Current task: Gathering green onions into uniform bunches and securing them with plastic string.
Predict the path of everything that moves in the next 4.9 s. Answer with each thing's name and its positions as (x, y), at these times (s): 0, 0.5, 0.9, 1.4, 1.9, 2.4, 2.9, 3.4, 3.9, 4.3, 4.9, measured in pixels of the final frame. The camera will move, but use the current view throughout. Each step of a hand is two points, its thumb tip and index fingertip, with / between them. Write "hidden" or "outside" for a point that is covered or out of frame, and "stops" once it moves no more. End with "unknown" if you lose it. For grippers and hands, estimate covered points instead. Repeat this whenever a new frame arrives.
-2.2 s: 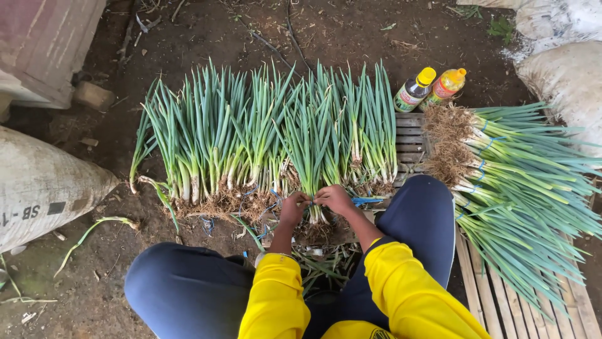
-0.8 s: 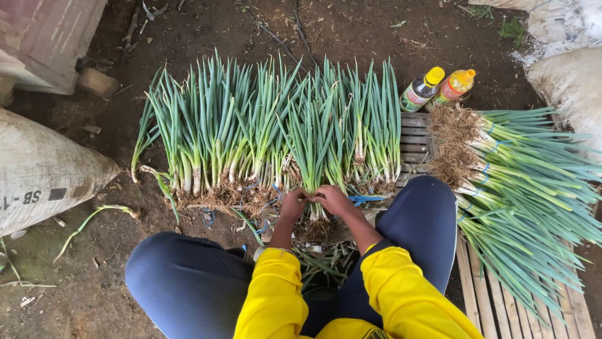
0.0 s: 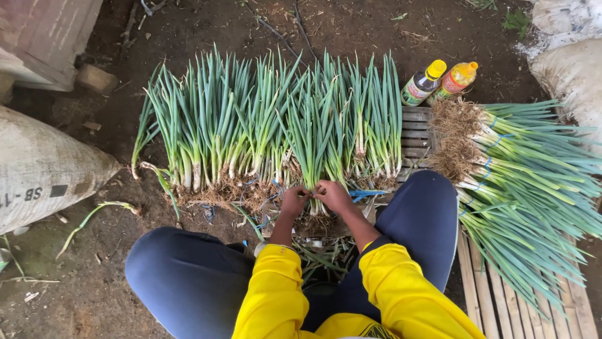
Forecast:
bunch of green onions: (309, 148) (309, 149) (308, 150) (310, 151) (310, 151) (309, 151) (309, 150) (310, 151) (311, 151) (309, 152) (318, 134)
left hand: (309, 194)/(309, 193) (309, 195)/(310, 195) (310, 195)/(312, 194) (311, 197)/(314, 195) (311, 196)/(315, 195) (313, 196)/(315, 194) (309, 194)/(313, 193) (301, 195)/(305, 194) (302, 195)/(304, 197) (307, 189)/(302, 189) (337, 183)/(322, 168)
right hand: (313, 194)/(314, 190) (315, 195)/(313, 193) (316, 194)/(318, 194) (316, 198)/(317, 196) (314, 198)/(316, 195) (318, 198)/(318, 194) (316, 196)/(318, 194) (317, 197)/(319, 196) (319, 196)/(320, 196) (312, 203)/(321, 189) (328, 176)/(343, 173)

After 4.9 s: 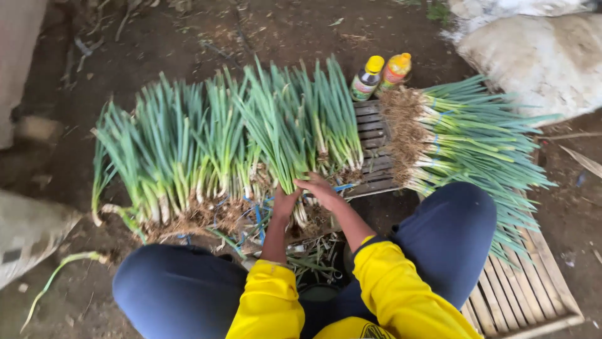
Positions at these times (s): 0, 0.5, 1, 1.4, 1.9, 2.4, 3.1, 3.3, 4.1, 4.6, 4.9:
bunch of green onions: (276, 141) (427, 134) (509, 144) (476, 131) (462, 128) stops
blue plastic string: hidden hidden hidden hidden (276, 197) (276, 197) (276, 197) (276, 197) (276, 197) (276, 197) (269, 186)
left hand: (304, 184)/(288, 173) (332, 166)/(324, 155) (327, 170)/(324, 165) (309, 171)/(307, 165) (266, 139)/(267, 128) (236, 155)/(238, 145) (230, 157)/(229, 143) (230, 157)/(230, 142) (230, 160)/(229, 146) stops
right hand: (293, 180)/(308, 174) (387, 142)/(393, 146) (497, 132)/(491, 136) (463, 124)/(460, 141) (454, 128)/(462, 130) (309, 164)/(311, 167) (296, 178)/(299, 171) (274, 210)/(279, 205) (287, 171)/(289, 171) (278, 201)/(279, 196) (272, 183)/(273, 185)

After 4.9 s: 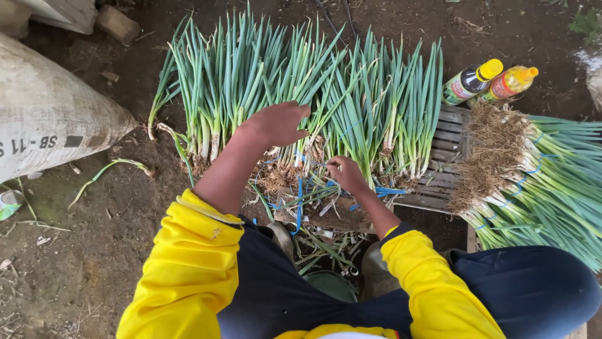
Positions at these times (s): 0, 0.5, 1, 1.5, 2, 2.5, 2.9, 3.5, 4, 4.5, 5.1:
blue plastic string: (322, 165) (347, 130) (340, 127) (346, 123) (352, 121) (351, 124) (353, 125) (349, 130) (349, 130) (349, 131) (352, 136)
left hand: (305, 134)/(308, 116) (326, 133)/(322, 126) (347, 127)/(345, 127) (344, 129)/(347, 119) (349, 122)/(352, 115) (349, 120)/(353, 116) (350, 123)/(356, 121) (348, 126)/(351, 126) (348, 124)/(351, 124) (349, 121)/(355, 118) (351, 128)/(353, 124)
right hand: (325, 164)/(325, 165) (343, 137)/(345, 133) (336, 142)/(338, 136) (342, 135)/(345, 130) (349, 131)/(349, 128) stops

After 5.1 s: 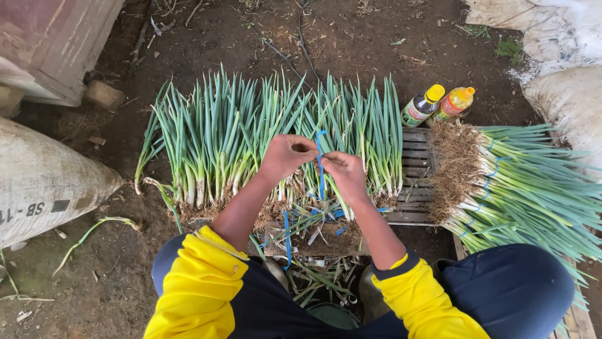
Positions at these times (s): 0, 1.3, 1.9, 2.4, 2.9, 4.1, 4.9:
bunch of long green onions: (333, 141) (333, 141) (333, 141) (333, 141) (333, 141) (333, 141) (369, 168)
blue plastic string: (321, 162) (312, 160) (311, 162) (318, 161) (318, 163) (367, 185) (368, 201)
left hand: (317, 155)/(320, 151) (310, 143)/(314, 143) (310, 132)/(313, 132) (312, 125)/(313, 128) (309, 113)/(312, 118) (349, 207)/(349, 206) (314, 194)/(316, 194)
right hand: (319, 161)/(317, 160) (311, 165)/(311, 167) (309, 169)/(310, 168) (321, 200)/(323, 193) (320, 226)/(323, 220) (356, 185)/(365, 186) (361, 199)/(361, 200)

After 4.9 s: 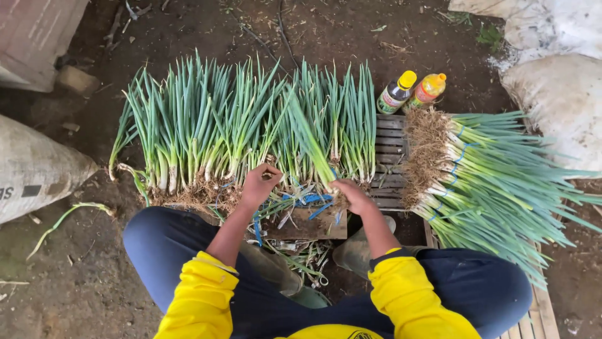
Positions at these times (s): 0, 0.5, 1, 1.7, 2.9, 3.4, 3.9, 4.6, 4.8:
bunch of long green onions: (313, 146) (313, 124) (262, 141) (240, 138) (199, 110) (159, 110) (143, 99) (171, 107) (205, 112)
blue plastic string: (336, 184) (325, 173) (311, 171) (273, 222) (333, 175) (280, 163) (230, 176) (279, 154) (298, 152)
left hand: (277, 176)/(279, 176) (285, 167)/(295, 171) (266, 175)/(266, 169) (251, 170)/(251, 162) (219, 142)/(213, 125) (176, 124)/(166, 110) (164, 121)/(161, 115) (184, 125)/(190, 125) (211, 138)/(217, 137)
right hand: (328, 182)/(330, 183) (313, 191)/(319, 194) (296, 181)/(301, 193) (271, 207)/(265, 208) (324, 176)/(325, 177) (272, 168)/(276, 180) (225, 181)/(225, 170) (267, 159)/(272, 158) (282, 161)/(285, 157)

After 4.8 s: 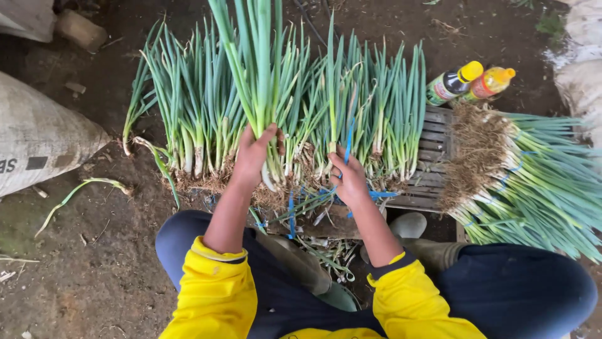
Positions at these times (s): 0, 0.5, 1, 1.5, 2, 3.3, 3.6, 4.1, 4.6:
bunch of long green onions: (260, 94) (304, 116) (314, 121) (317, 126) (284, 112) (272, 107) (284, 107) (284, 114) (242, 119)
blue plastic string: (349, 146) (364, 182) (352, 189) (355, 183) (381, 179) (379, 174) (316, 187) (329, 187) (334, 163)
left hand: (265, 128)/(271, 125) (311, 144)/(323, 158) (314, 168)/(306, 146) (327, 169)/(301, 147) (303, 149)/(300, 130) (316, 140)/(287, 141) (321, 149)/(289, 144) (307, 148)/(311, 160) (280, 150)/(277, 155)
right hand: (332, 155)/(332, 149) (331, 192)/(333, 180) (332, 188)/(334, 180) (334, 187)/(334, 185) (353, 180)/(352, 179) (370, 170)/(370, 169) (324, 190)/(326, 180) (323, 192)/(326, 178) (340, 170)/(341, 167)

